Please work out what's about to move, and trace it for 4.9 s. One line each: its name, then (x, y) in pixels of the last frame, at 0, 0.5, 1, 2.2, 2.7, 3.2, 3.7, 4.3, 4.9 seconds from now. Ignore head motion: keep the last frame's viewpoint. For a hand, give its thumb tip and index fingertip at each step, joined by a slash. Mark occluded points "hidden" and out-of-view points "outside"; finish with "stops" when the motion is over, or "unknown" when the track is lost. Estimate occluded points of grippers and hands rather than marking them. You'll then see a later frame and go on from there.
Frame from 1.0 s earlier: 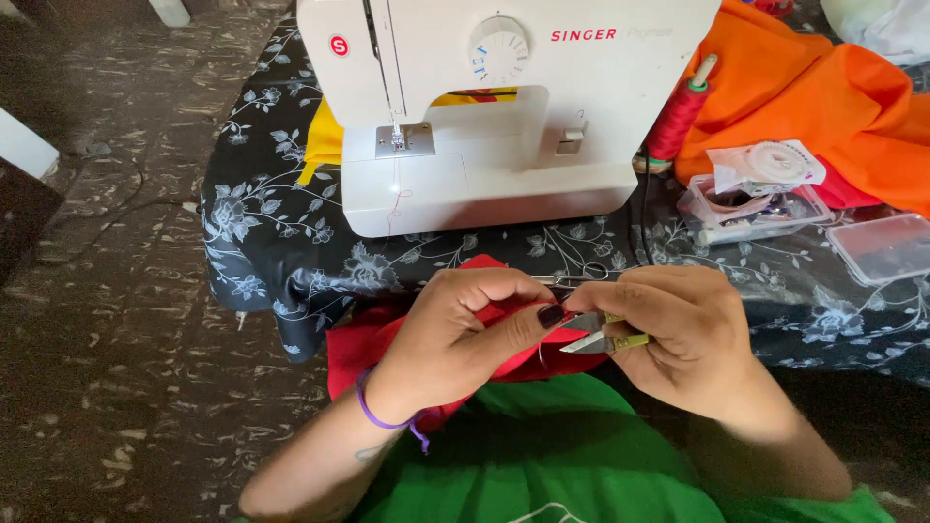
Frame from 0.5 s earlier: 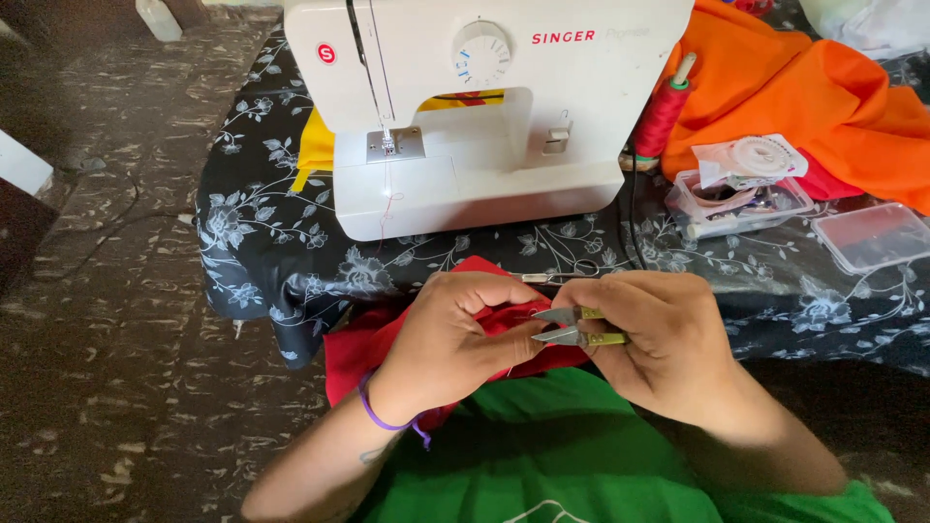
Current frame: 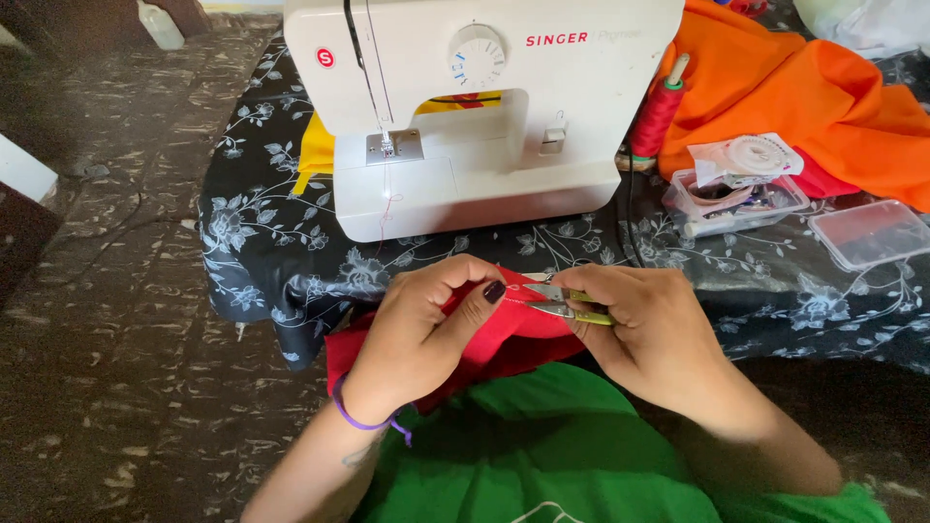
red fabric piece: (494, 334) (479, 348) (482, 345) (475, 347) (471, 349) (472, 350) (473, 350) (472, 357) (469, 362)
yellow-handled thread snips: (568, 304) (571, 290) (585, 312) (570, 309) (564, 307) (555, 309) (559, 308) (563, 309) (553, 301)
left hand: (499, 285)/(509, 291) (526, 311)/(536, 295) (516, 306)/(529, 293) (513, 308)/(531, 301) (506, 311)/(520, 310) (507, 312)/(520, 314) (509, 313)/(521, 315) (517, 326)/(526, 317) (517, 327)/(522, 331)
right hand: (568, 307)/(550, 291) (556, 308)/(557, 294) (576, 324)/(568, 313) (561, 319)/(561, 315) (557, 315)/(556, 323) (558, 317)/(558, 330) (565, 318)/(569, 330) (540, 319)/(539, 295) (545, 308)/(539, 287)

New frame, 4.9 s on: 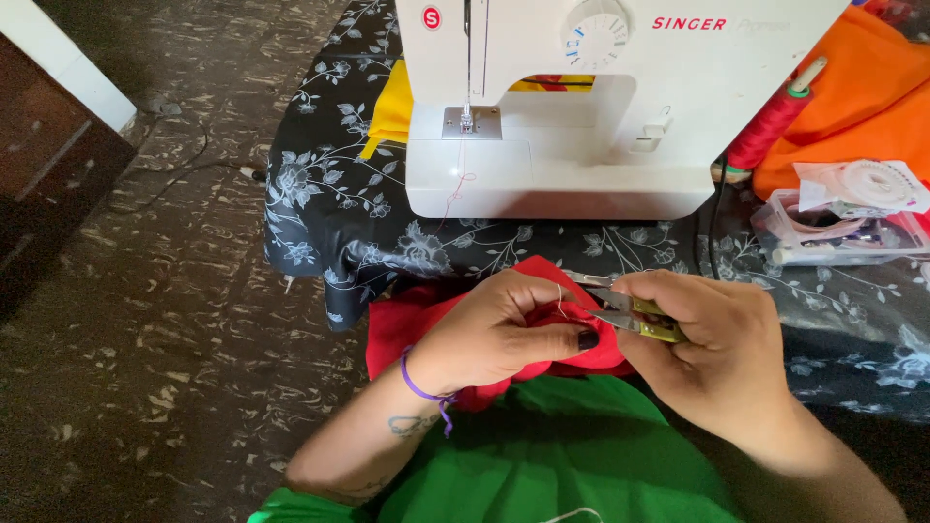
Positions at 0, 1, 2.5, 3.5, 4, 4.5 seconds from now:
red fabric piece: (535, 363) (531, 365) (531, 366) (529, 369) (538, 320) (540, 329)
yellow-handled thread snips: (635, 315) (623, 333) (630, 332) (616, 317) (672, 292) (643, 303)
left hand: (595, 337)/(599, 342) (583, 335)/(592, 339) (584, 336)/(582, 346) (584, 341)/(545, 350) (470, 276)/(492, 261) (524, 299)/(532, 279)
right hand: (624, 320)/(621, 297) (641, 339)/(647, 355) (648, 340)/(649, 351) (628, 320)/(610, 298) (659, 292)/(657, 267) (624, 305)/(623, 283)

